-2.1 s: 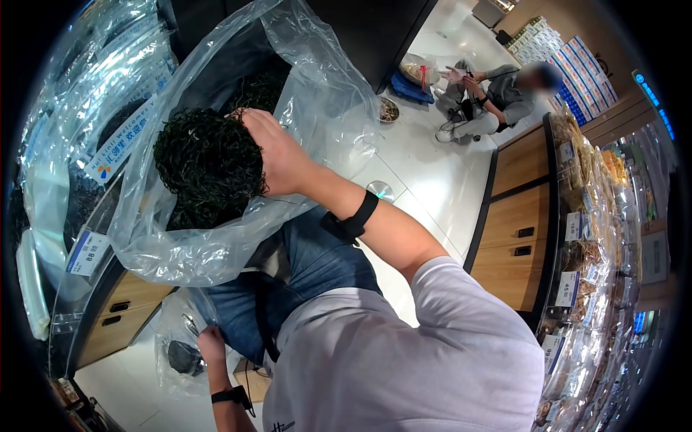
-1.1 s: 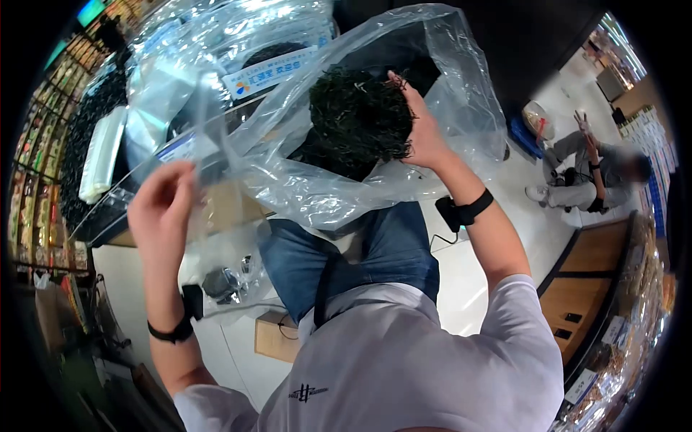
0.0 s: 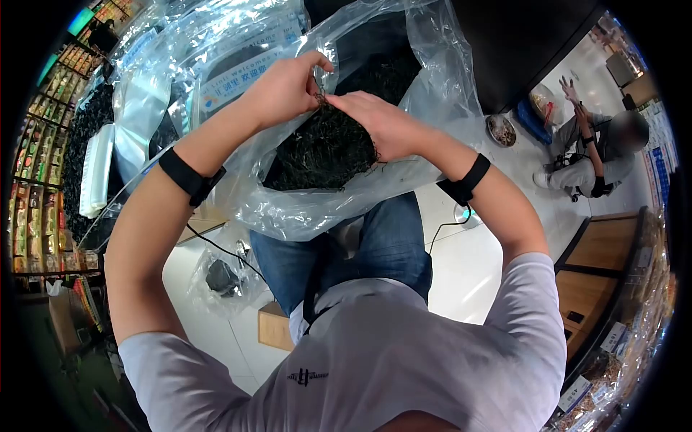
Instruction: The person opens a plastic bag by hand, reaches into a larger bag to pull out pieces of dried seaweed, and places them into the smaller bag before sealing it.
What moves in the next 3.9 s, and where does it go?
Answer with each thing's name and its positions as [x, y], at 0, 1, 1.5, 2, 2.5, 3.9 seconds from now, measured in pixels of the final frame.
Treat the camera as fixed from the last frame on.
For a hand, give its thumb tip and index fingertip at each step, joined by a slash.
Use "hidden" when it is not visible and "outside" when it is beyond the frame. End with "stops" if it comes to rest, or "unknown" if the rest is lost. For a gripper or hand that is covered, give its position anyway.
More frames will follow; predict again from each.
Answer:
small clear zip bag: [276, 108] [304, 79] [304, 82] [295, 103] [299, 113] [280, 99]
left hand: [315, 98]/[327, 69] [327, 96]/[317, 80] [328, 92]/[313, 84] [323, 95]/[327, 86] [323, 105]/[312, 108] [325, 77]/[300, 87]
right hand: [366, 155]/[327, 93] [371, 134]/[344, 106] [372, 134]/[346, 105] [373, 133]/[344, 96] [367, 136]/[338, 110] [373, 127]/[350, 98]

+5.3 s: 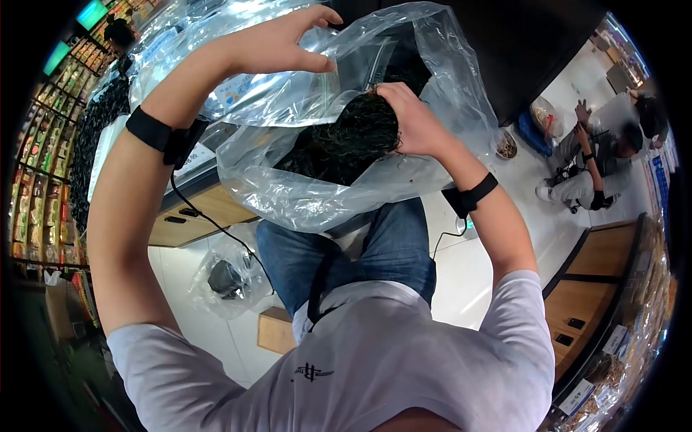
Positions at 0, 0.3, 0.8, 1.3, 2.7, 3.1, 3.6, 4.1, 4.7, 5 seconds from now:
round clump of dried seaweed: [363, 126] [367, 126] [363, 123] [365, 127] [342, 142] [342, 142] [344, 145] [348, 130] [399, 101] [387, 92]
small clear zip bag: [297, 92] [313, 84] [317, 75] [307, 83] [316, 75] [331, 80] [313, 89] [329, 81] [308, 116] [306, 121]
left hand: [327, 67]/[339, 23] [297, 134]/[357, 37] [293, 107]/[307, 48] [294, 116]/[289, 76] [371, 63]/[342, 49] [332, 89]/[319, 64] [304, 108]/[288, 74] [321, 59]/[303, 51] [321, 84]/[302, 83] [330, 86]/[309, 88]
right hand: [377, 135]/[373, 88] [379, 134]/[376, 87] [376, 134]/[376, 86] [380, 138]/[374, 88] [379, 142]/[357, 110] [377, 144]/[357, 108] [373, 156]/[356, 110] [370, 149]/[365, 95] [404, 144]/[419, 65] [391, 132]/[411, 64]

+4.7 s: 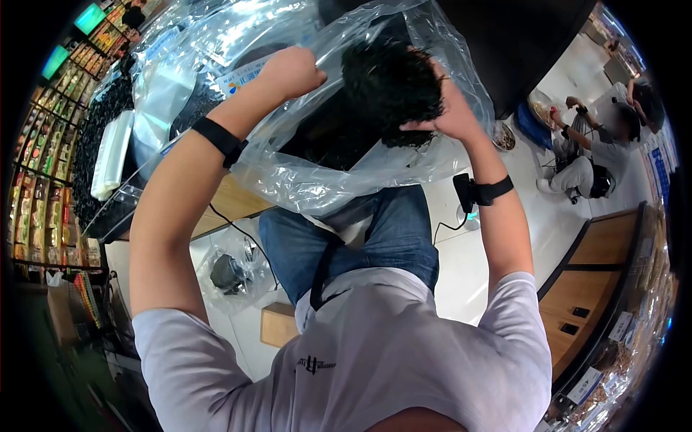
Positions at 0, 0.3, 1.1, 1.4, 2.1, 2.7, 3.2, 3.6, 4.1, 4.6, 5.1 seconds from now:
round clump of dried seaweed: [394, 82] [382, 75] [363, 88] [357, 88] [370, 86] [369, 79] [360, 87] [357, 85] [358, 76] [357, 71] [362, 81]
small clear zip bag: [308, 103] [307, 107] [312, 106] [309, 104] [318, 77] [349, 68] [349, 48] [350, 46] [348, 56] [349, 50] [358, 56]
left hand: [320, 71]/[302, 71] [328, 73]/[309, 76] [344, 63]/[330, 70] [347, 55]/[333, 67] [369, 88]/[352, 95] [377, 92]/[356, 93] [328, 70]/[307, 55] [330, 69]/[321, 51] [335, 68]/[329, 64] [341, 82]/[340, 73] [349, 107]/[349, 100]
right hand: [400, 123]/[411, 49] [387, 112]/[403, 49] [366, 113]/[375, 59] [358, 116]/[367, 63] [354, 113]/[361, 56] [370, 86]/[397, 35] [353, 102]/[391, 45] [350, 101]/[378, 44] [350, 89]/[376, 42] [344, 92]/[370, 40] [354, 97]/[380, 40]

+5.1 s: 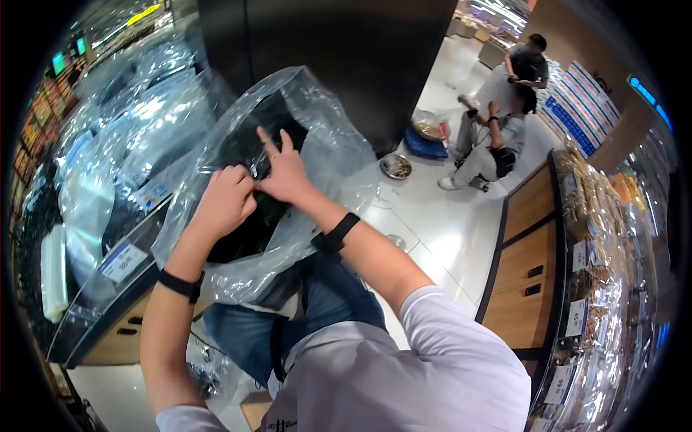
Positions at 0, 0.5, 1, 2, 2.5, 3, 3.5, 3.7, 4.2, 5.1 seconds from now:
round clump of dried seaweed: [255, 167] [250, 164] [253, 192] [269, 189] [265, 181] [269, 192] [262, 177] [259, 181] [257, 184] [258, 189]
small clear zip bag: [247, 146] [232, 129] [240, 136] [261, 123] [254, 138] [258, 138] [257, 148] [257, 148] [252, 148] [248, 149]
left hand: [249, 195]/[248, 188] [213, 189]/[200, 176] [222, 182]/[215, 152] [230, 181]/[231, 163] [238, 198]/[237, 195] [225, 175]/[215, 164] [244, 185]/[240, 162] [241, 190]/[237, 170] [246, 195]/[243, 189] [233, 205]/[216, 194]
right hand: [251, 184]/[262, 125] [250, 180]/[271, 127] [257, 170]/[255, 164] [284, 158]/[263, 155] [288, 144]/[263, 146] [285, 160]/[277, 153] [251, 191]/[275, 135] [251, 194]/[269, 139] [251, 185]/[277, 138] [246, 176]/[266, 157]

